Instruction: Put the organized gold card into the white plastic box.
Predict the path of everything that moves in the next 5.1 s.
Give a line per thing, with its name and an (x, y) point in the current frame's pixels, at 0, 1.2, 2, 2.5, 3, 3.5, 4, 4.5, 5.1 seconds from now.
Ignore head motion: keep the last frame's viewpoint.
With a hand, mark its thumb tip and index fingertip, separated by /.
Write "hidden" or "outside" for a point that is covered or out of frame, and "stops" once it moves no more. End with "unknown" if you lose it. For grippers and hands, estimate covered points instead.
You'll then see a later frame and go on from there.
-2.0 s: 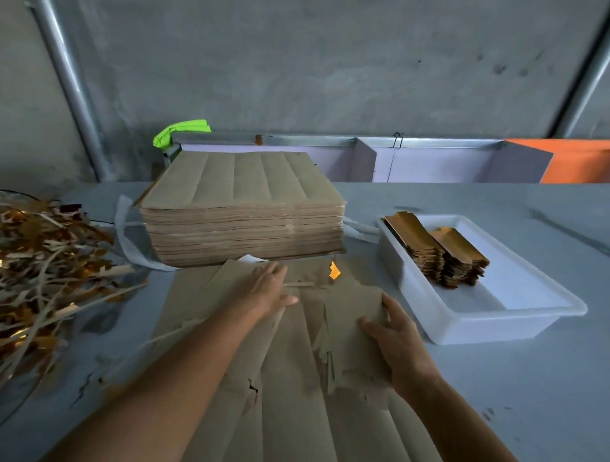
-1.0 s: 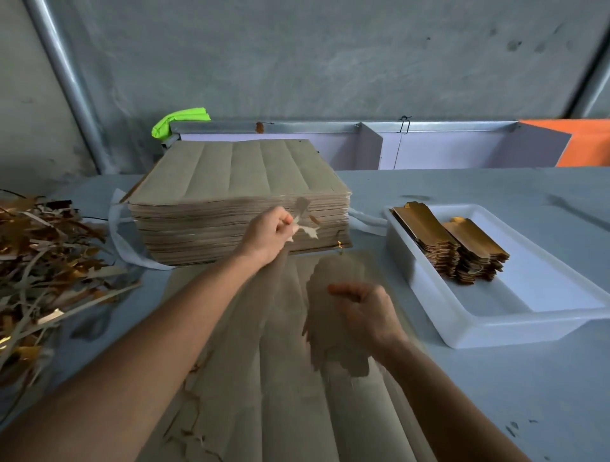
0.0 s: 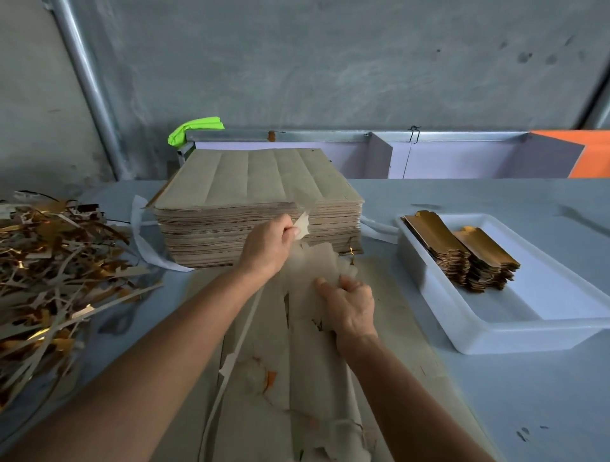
stack of gold cards: (313, 284) (404, 270) (332, 348) (368, 328) (365, 316) (405, 292) (354, 357) (355, 337) (414, 313)
die-cut gold cardboard sheet: (276, 381) (312, 398) (287, 412) (293, 404) (287, 435) (277, 397) (269, 376) (265, 377) (259, 380)
left hand: (294, 226)/(287, 236) (321, 335)/(309, 327) (296, 297)/(295, 298) (262, 300)/(264, 275) (336, 395)/(328, 373) (292, 339)/(298, 350) (293, 316)/(297, 327) (310, 348)/(304, 329) (276, 347)/(268, 346)
right hand: (315, 280)/(313, 285) (415, 262)/(415, 268) (317, 309)/(330, 342) (372, 307)/(378, 310) (374, 296)/(380, 300) (422, 285)/(426, 252) (345, 321)/(324, 293) (348, 337)/(374, 298) (414, 311)/(434, 304)

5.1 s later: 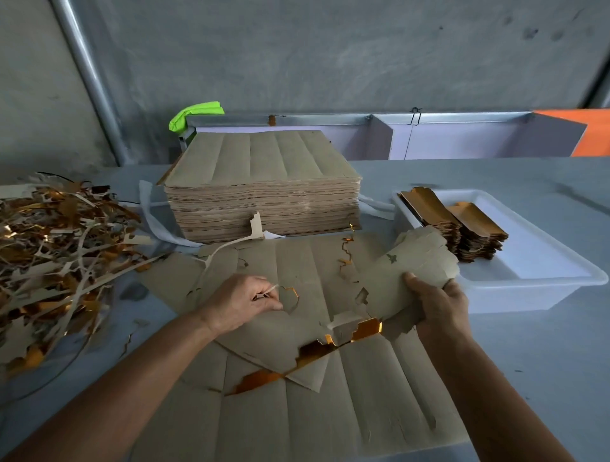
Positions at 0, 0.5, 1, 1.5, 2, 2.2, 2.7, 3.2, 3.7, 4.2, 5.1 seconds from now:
stack of gold cards: (405, 274) (403, 268) (417, 278) (390, 317) (383, 350) (380, 360) (372, 372) (384, 318) (383, 329) (351, 359) (352, 341)
die-cut gold cardboard sheet: (267, 333) (250, 326) (249, 336) (251, 321) (298, 332) (300, 346) (286, 336) (259, 331) (253, 299) (244, 302) (241, 306)
left hand: (282, 306)/(274, 305) (374, 370)/(351, 324) (340, 413)/(322, 377) (294, 314)/(307, 304) (304, 220)/(333, 255) (322, 247)/(345, 294) (350, 317)/(357, 349) (264, 351)/(271, 358) (225, 303)/(232, 279) (289, 280)/(293, 304) (341, 333)/(345, 317)
right hand: (405, 272)/(423, 266) (404, 261)/(423, 258) (416, 268)/(439, 259) (391, 303)/(387, 278) (353, 307)/(347, 308) (331, 299)/(331, 327) (336, 336)/(338, 339) (388, 296)/(387, 302) (384, 311)/(386, 315) (359, 337)/(368, 339) (328, 305)/(333, 323)

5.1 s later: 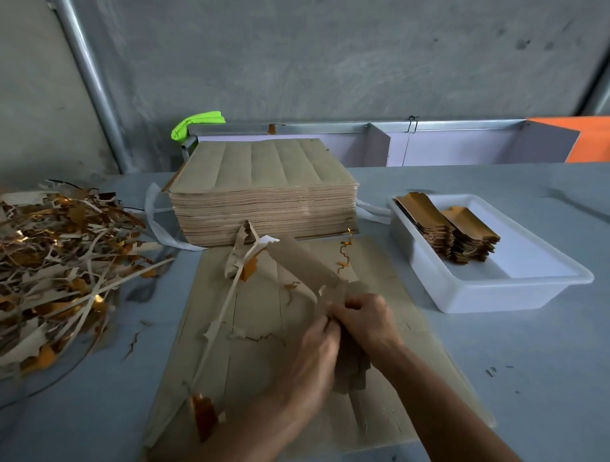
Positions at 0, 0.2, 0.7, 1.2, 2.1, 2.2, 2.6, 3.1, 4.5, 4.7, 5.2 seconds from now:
stack of gold cards: (349, 338) (353, 331) (377, 317) (356, 356) (379, 318) (392, 311) (404, 306) (356, 313) (366, 297) (371, 293) (370, 287)
die-cut gold cardboard sheet: (243, 305) (248, 309) (282, 332) (285, 342) (263, 293) (260, 292) (238, 297) (294, 308) (260, 309) (262, 309) (257, 311)
left hand: (339, 330)/(342, 316) (336, 341)/(325, 345) (277, 302)/(272, 321) (321, 284)/(310, 305) (257, 262)/(256, 263) (249, 262)/(248, 260) (214, 262)/(217, 259) (290, 271)/(295, 266) (288, 260)/(267, 250) (265, 272)/(252, 270) (328, 318)/(321, 319)
right hand: (326, 304)/(331, 321) (355, 318)/(360, 324) (383, 308)/(377, 309) (350, 320)/(340, 324) (390, 302)/(386, 304) (402, 300)/(400, 301) (416, 292)/(429, 278) (353, 280)/(341, 284) (371, 284)/(358, 287) (381, 281)/(363, 280) (379, 277)/(381, 278)

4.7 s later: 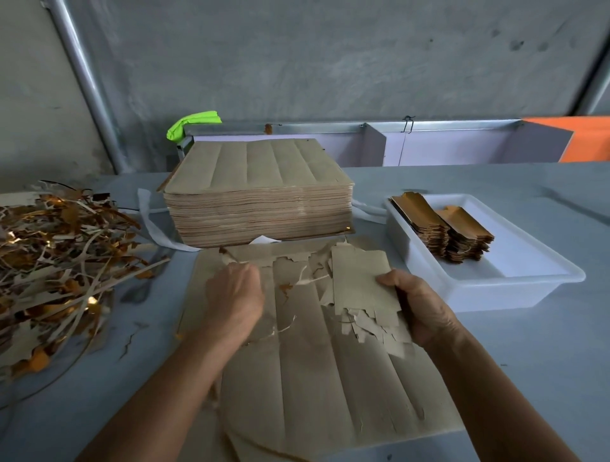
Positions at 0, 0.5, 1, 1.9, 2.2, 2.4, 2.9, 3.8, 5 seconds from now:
stack of gold cards: (366, 293) (365, 287) (376, 294) (339, 318) (369, 331) (352, 341) (337, 333) (348, 326) (331, 338)
die-cut gold cardboard sheet: (257, 310) (252, 312) (244, 309) stops
left hand: (260, 272)/(247, 271) (323, 318)/(316, 320) (246, 290)/(244, 298) (333, 324)/(332, 283) (341, 330)/(371, 307) (342, 332)/(332, 316) (327, 338)/(316, 310) (310, 315)/(330, 308) (306, 306)/(313, 316)
right hand: (376, 281)/(359, 280) (374, 277)/(376, 278) (394, 288)/(382, 282) (348, 311)/(355, 288) (366, 285)/(364, 273) (370, 296)/(367, 312) (367, 291)/(361, 305) (364, 328)/(370, 322) (369, 310)/(350, 326)

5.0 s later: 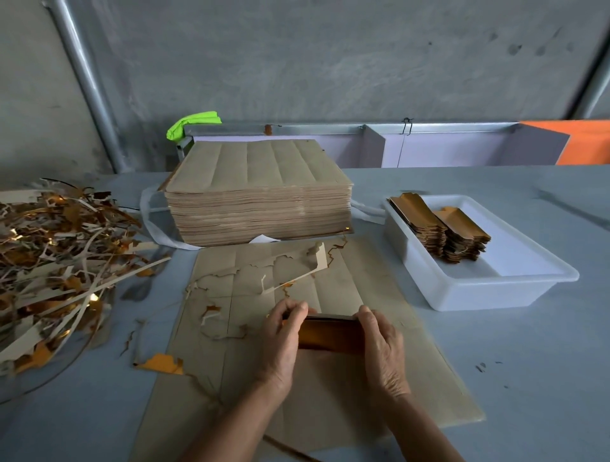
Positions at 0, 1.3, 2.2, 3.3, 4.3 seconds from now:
stack of gold cards: (330, 334) (341, 290) (439, 219) (460, 219) (462, 220)
left hand: (306, 303)/(312, 313) (314, 275)/(326, 281) (429, 230)/(436, 227) (465, 243)/(469, 238) (468, 245)/(469, 234)
right hand: (368, 306)/(349, 323) (361, 294)/(346, 289) (462, 230)/(466, 217) (483, 234)/(483, 232) (468, 261)/(471, 255)

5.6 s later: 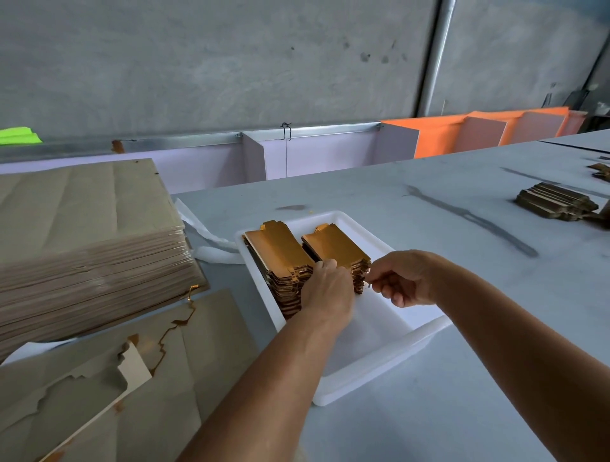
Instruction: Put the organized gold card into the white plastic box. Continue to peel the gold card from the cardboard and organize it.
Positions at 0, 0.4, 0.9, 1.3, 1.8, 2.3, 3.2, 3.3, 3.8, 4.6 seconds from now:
die-cut gold cardboard sheet: (95, 405) (95, 405) (95, 405) outside outside (119, 452) (72, 403) (19, 425) outside hidden
left hand: (338, 282)/(345, 274) (245, 278)/(263, 250) outside outside outside outside outside outside unknown
right hand: (370, 285)/(372, 283) (341, 311)/(348, 317) (126, 418)/(120, 431) (30, 433)/(44, 419) outside outside outside outside outside outside

